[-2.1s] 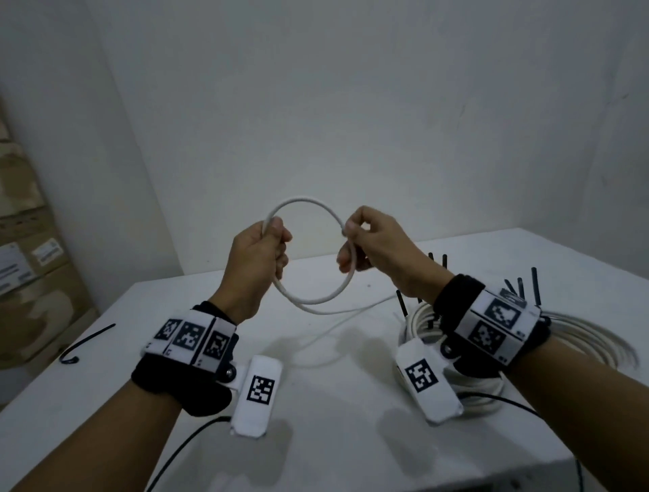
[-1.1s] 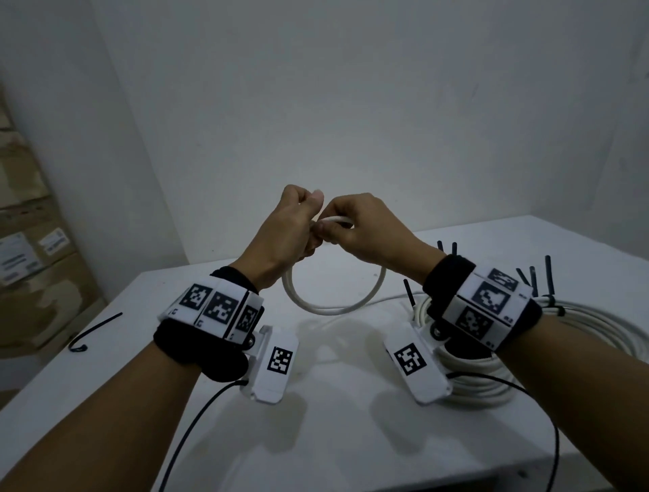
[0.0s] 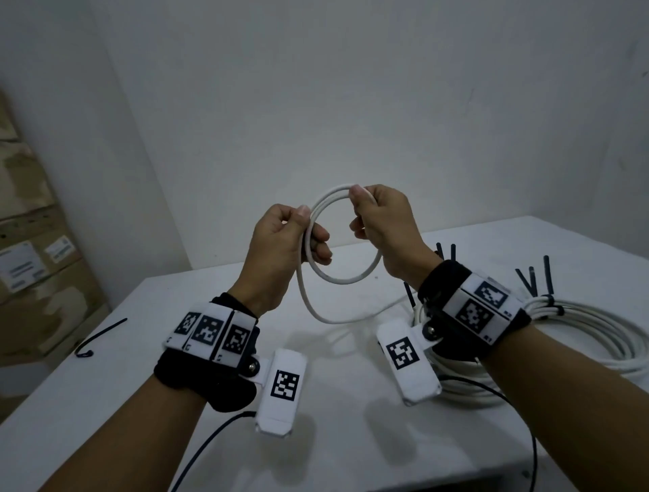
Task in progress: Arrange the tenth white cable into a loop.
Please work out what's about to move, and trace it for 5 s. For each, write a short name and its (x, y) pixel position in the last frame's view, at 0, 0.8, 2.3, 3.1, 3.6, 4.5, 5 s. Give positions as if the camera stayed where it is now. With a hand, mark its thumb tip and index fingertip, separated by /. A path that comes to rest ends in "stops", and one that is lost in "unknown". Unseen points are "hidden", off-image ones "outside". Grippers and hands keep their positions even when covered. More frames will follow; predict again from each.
white cable loop: (343, 241) (289, 223) (330, 285) (328, 290) (283, 245) (281, 281) (187, 353)
left hand: (303, 207)/(308, 218) (243, 198)/(253, 202) (299, 247)/(299, 257) (305, 241)/(314, 253) (236, 219)/(247, 220) (241, 254)/(250, 258) (194, 295)/(188, 300)
right hand: (354, 183)/(352, 203) (340, 276)/(328, 271) (349, 229)/(344, 251) (345, 230)/(343, 250) (328, 282)/(331, 295) (325, 263)/(302, 281) (189, 296)/(195, 310)

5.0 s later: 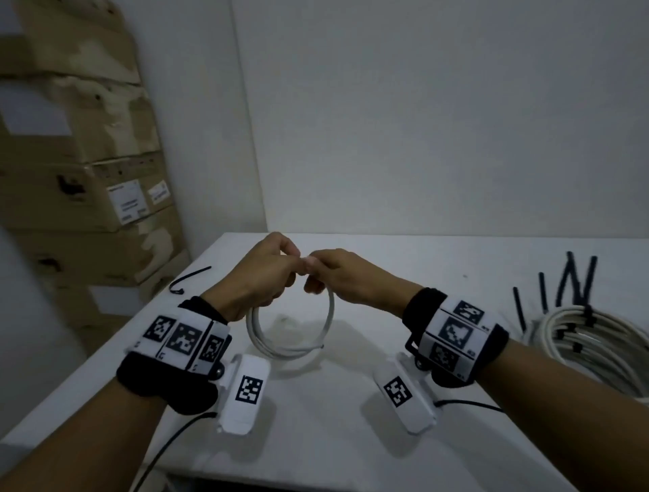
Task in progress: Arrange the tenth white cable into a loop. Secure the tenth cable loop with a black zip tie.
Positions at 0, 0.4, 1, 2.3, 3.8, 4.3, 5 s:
white cable loop: (290, 312) (245, 293) (170, 295) (494, 269) (586, 294) (534, 297) (525, 298)
black zip tie: (187, 276) (183, 275) (177, 273) (574, 256) (631, 215) (591, 230) (588, 240)
left hand: (304, 257)/(297, 261) (241, 245)/(238, 262) (171, 247)/(164, 259) (487, 214)/(487, 215) (575, 221)/(597, 218) (529, 236)/(545, 239) (531, 239)/(546, 244)
right hand: (302, 257)/(300, 272) (268, 245)/(267, 267) (199, 274)/(195, 270) (602, 297)/(549, 301) (635, 234)/outside (596, 243)/(617, 229) (586, 249)/(602, 240)

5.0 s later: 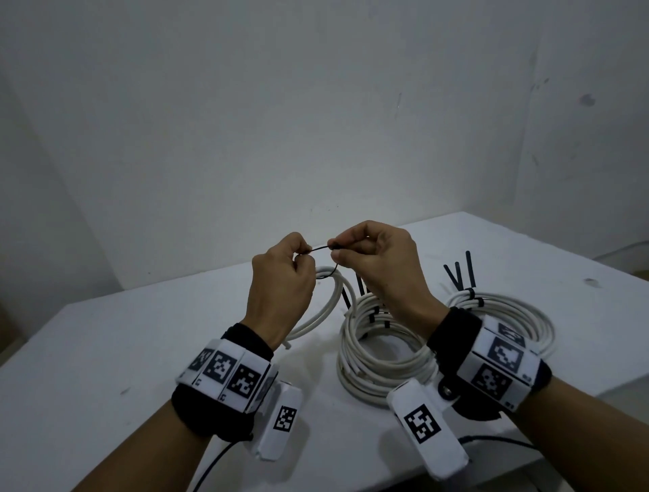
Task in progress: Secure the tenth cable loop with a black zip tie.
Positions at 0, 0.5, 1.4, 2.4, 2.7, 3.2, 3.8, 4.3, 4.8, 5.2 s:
white cable loop: (307, 304) (310, 303) (319, 311) (324, 295) (324, 298) (335, 298) (311, 295) (314, 292) (313, 289) (337, 278)
black zip tie: (319, 249) (323, 251) (337, 282) (332, 211) (331, 204) (330, 201) (291, 201) (283, 204) (277, 207) (305, 205)
left hand: (301, 253)/(312, 254) (308, 253)/(318, 256) (321, 260)/(325, 273) (325, 234)/(335, 242) (331, 231)/(328, 244) (329, 236)/(325, 246) (298, 232)/(296, 240) (295, 233)/(287, 241) (294, 232)/(287, 241) (329, 295)/(308, 282)
right hand: (334, 253)/(337, 245) (335, 260)/(340, 252) (333, 259)/(337, 247) (329, 168)/(338, 186) (322, 211)/(327, 221) (325, 206)/(335, 216) (349, 261)/(350, 268) (339, 263)/(345, 268) (340, 265)/(353, 253) (369, 251)/(370, 244)

